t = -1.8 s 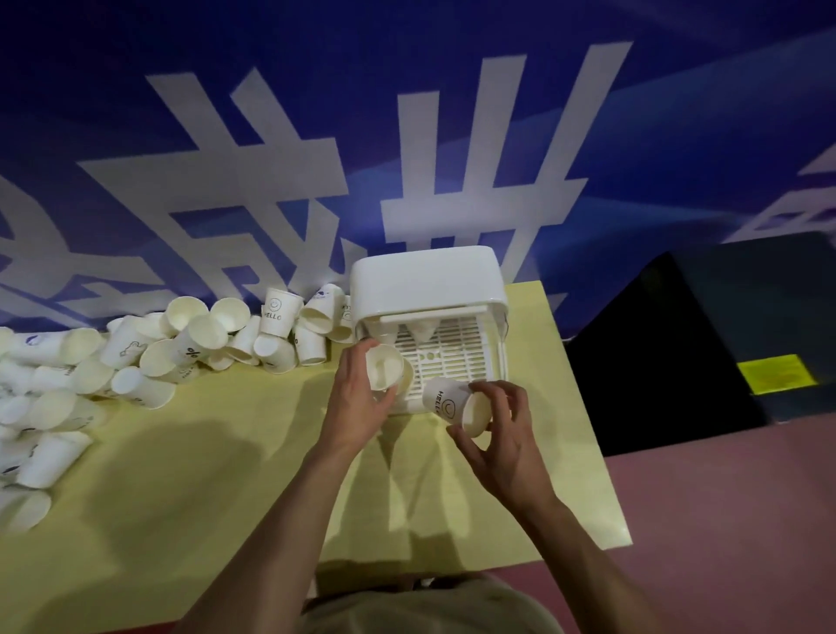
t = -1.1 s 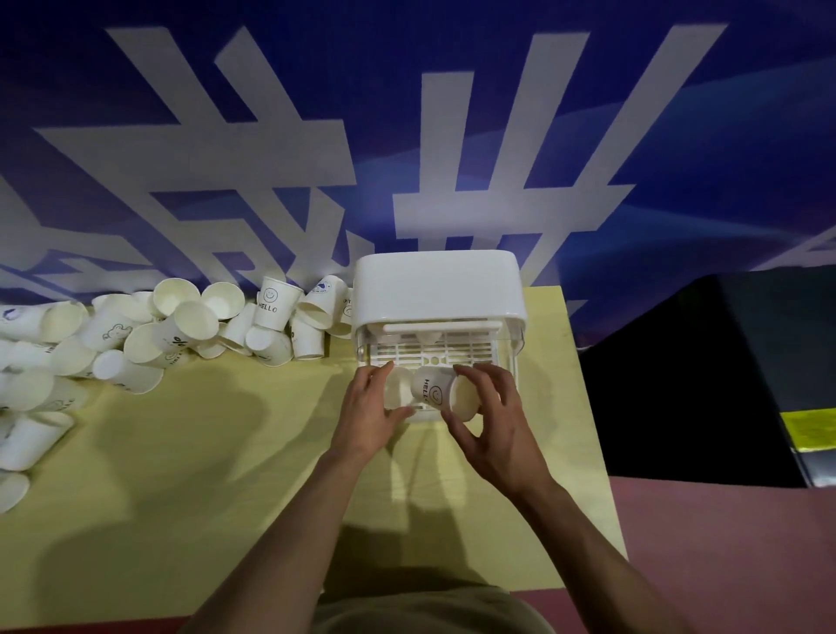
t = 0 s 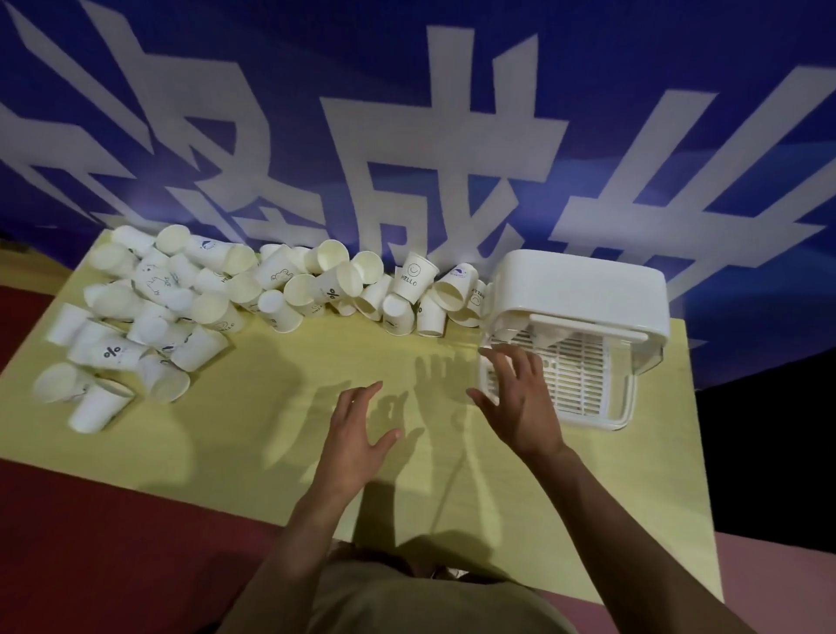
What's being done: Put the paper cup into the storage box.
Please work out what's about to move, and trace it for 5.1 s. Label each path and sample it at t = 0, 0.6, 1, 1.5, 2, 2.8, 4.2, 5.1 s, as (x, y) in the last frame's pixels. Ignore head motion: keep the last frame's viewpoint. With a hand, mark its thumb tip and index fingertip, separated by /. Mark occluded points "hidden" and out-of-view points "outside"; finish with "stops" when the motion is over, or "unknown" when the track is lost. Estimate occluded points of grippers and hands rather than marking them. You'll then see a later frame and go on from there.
white paper cup: (163, 378) (163, 378) (163, 378) (163, 378) (163, 371) (223, 406) (522, 373) (515, 377)
white paper cup: (216, 311) (216, 311) (216, 311) (213, 312) (186, 310) (237, 376) (593, 413) (585, 381)
left hand: (399, 433)/(380, 385) (154, 400)/(130, 369) (118, 381)/(104, 357) (134, 392)/(118, 360) (145, 388)/(151, 369) (189, 411)/(203, 377) (535, 396)/(529, 345) (527, 395)/(511, 348)
right hand: (470, 389)/(489, 354) (222, 376)/(231, 338) (187, 336)/(206, 298) (215, 345)/(211, 303) (175, 326)/(183, 281) (218, 398)/(235, 350) (587, 434)/(617, 390) (580, 398)/(603, 355)

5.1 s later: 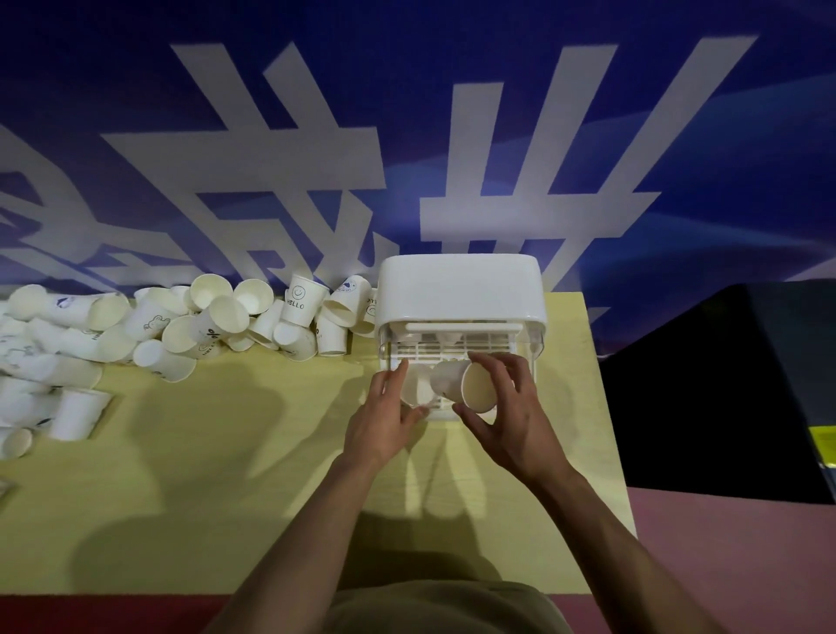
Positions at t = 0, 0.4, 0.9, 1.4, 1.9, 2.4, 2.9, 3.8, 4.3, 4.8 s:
white paper cup: (466, 384) (428, 382) (413, 384) (417, 384) (417, 384) (417, 384) (417, 384) (417, 384) (417, 384) hidden
white paper cup: outside outside outside outside outside outside (31, 496) (69, 462) (296, 435) (406, 379)
paper cup with percent sign: (78, 413) (78, 413) (78, 413) (78, 413) (78, 413) (78, 413) (78, 413) (107, 429) (347, 451) (468, 436)
left hand: (423, 405)/(402, 359) (395, 429)/(372, 384) (367, 448)/(343, 403) (281, 467)/(256, 424) outside outside (4, 523)/outside (51, 487)/(20, 437) (299, 468)/(272, 409) (411, 407)/(406, 354)
right hand: (459, 405)/(475, 356) (416, 404)/(424, 353) (399, 416)/(410, 365) (307, 427)/(320, 383) (65, 457)/(88, 415) (21, 439)/(58, 405) (64, 410)/(93, 383) (81, 438)/(98, 416) (325, 473)/(343, 428) (459, 462)/(486, 419)

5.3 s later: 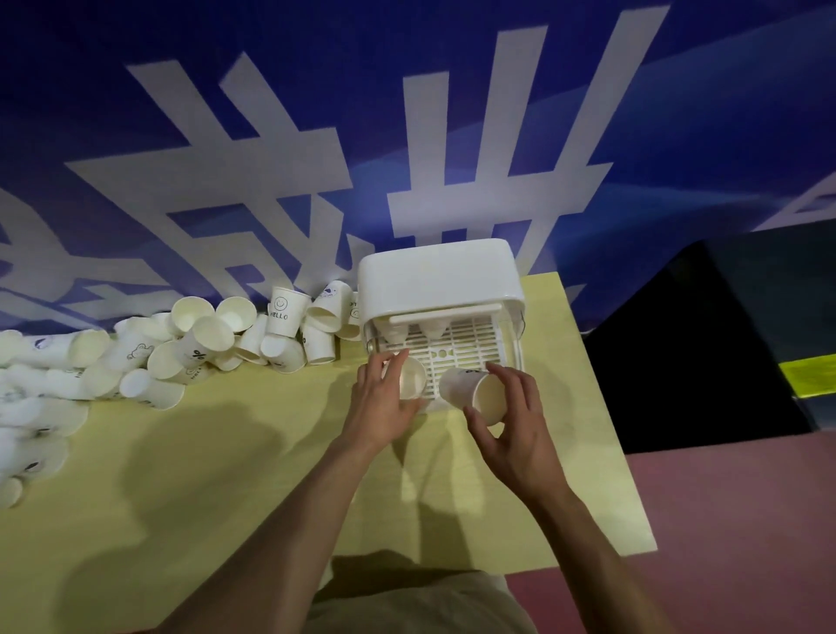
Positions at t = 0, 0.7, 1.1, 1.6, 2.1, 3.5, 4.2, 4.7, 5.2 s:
paper cup with percent sign: (472, 392) (413, 373) (408, 373) (415, 375) (415, 375) (415, 375) (415, 375) (415, 375) hidden
white paper cup: outside outside outside outside outside outside (139, 448) (357, 382) (405, 373)
white printed paper cup: (35, 456) (35, 456) (35, 456) (35, 456) (35, 456) (108, 474) (231, 436) (435, 408) (471, 380)
left hand: (422, 401)/(403, 349) (390, 419)/(365, 370) (346, 446)/(314, 398) (194, 470)/(152, 432) outside outside (126, 472)/(92, 424) (374, 404)/(341, 354) (417, 391)/(396, 341)
right hand: (472, 409)/(490, 366) (403, 388)/(409, 344) (393, 396)/(398, 355) (203, 448)/(200, 407) outside (66, 500)/(74, 456) (189, 468)/(211, 443) (424, 435)/(436, 385) (465, 391)/(479, 351)

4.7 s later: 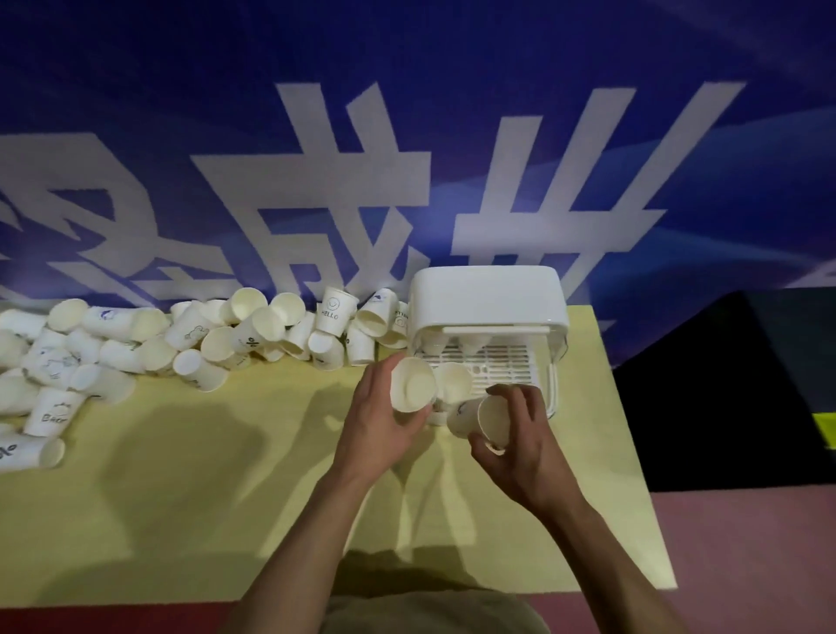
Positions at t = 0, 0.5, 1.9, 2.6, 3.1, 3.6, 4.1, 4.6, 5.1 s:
white paper cup: (411, 384) (450, 382) hidden hidden hidden hidden hidden hidden hidden
white printed paper cup: (479, 418) (516, 396) (455, 379) (461, 383) stops
paper cup with percent sign: (29, 452) (29, 452) (29, 452) (29, 452) (29, 452) (38, 451) (48, 462) (60, 451) (216, 418)
white paper cup: (157, 354) (157, 354) (157, 354) (157, 354) (157, 354) (157, 354) (157, 354) (134, 385) (285, 409)
left hand: (431, 406)/(405, 355) (463, 400)/(449, 351) (410, 459)/(391, 412) (196, 482)/(175, 441) outside (8, 467)/outside (27, 473)/(15, 481) (44, 468)/(27, 461) (201, 440)/(185, 404)
right hand: (475, 441)/(491, 395) (517, 404)/(532, 368) (442, 413)/(451, 366) (270, 453)/(278, 411) (99, 468)/(105, 425) (116, 451)/(121, 412) (144, 414)/(149, 388) (121, 412)/(122, 402) (282, 435)/(278, 422)

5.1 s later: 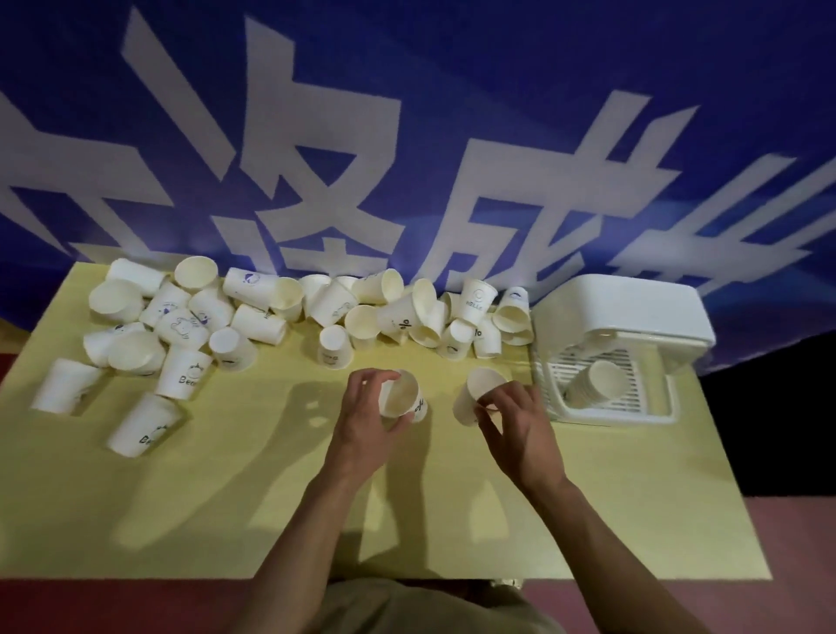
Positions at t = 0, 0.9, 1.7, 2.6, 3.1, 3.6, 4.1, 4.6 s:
paper cup with percent sign: (402, 396) (635, 372) hidden hidden hidden hidden hidden hidden
white paper cup: (481, 393) (722, 402) (619, 384) (661, 361) (653, 362) hidden hidden hidden
left hand: (410, 416)/(398, 379) (655, 397)/(646, 359) (631, 417)/(611, 370) (668, 395)/(651, 347) (655, 400)/(652, 346) (650, 382)/(640, 356) (651, 398)/(647, 347) (607, 428)/(589, 374)
right hand: (483, 418)/(486, 405) (728, 423)/(741, 421) (626, 406)/(631, 403) (677, 381)/(681, 355) (664, 398)/(674, 359) (660, 384)/(669, 346) (664, 389)/(676, 348) (630, 418)/(634, 371)

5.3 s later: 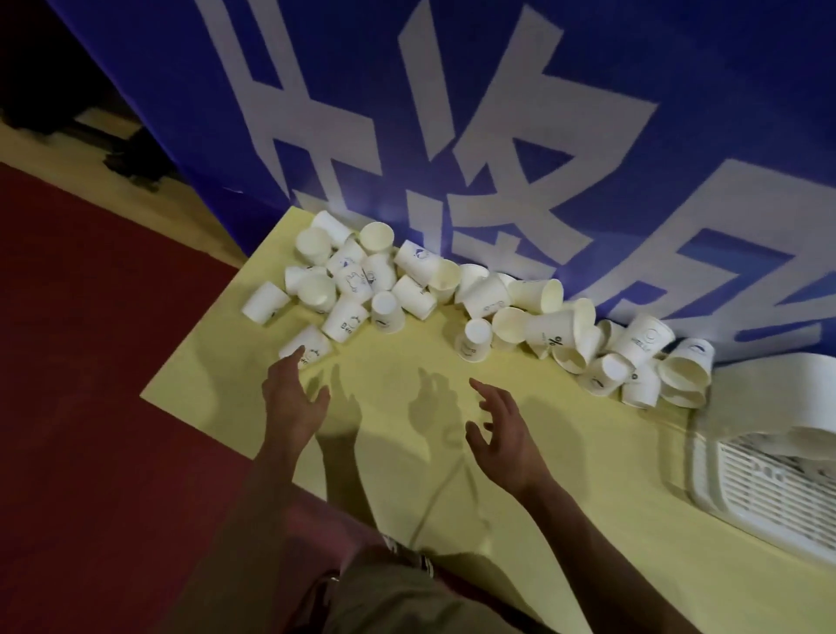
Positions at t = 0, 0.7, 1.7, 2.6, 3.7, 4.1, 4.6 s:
paper cup with deer print: (307, 346) (313, 345) (416, 400) (424, 409) (816, 506) (773, 488) (773, 493)
paper cup with dark print: (474, 339) (474, 339) (474, 339) (485, 415) outside outside outside
left hand: (325, 394)/(299, 357) (321, 363)/(302, 328) (420, 422)/(415, 369) (433, 432)/(424, 379) (835, 544)/outside (783, 524)/(803, 470) (795, 527)/(794, 465)
right hand: (470, 428)/(473, 381) (462, 368)/(468, 328) (467, 367)/(473, 320) (487, 441)/(491, 376) outside outside outside

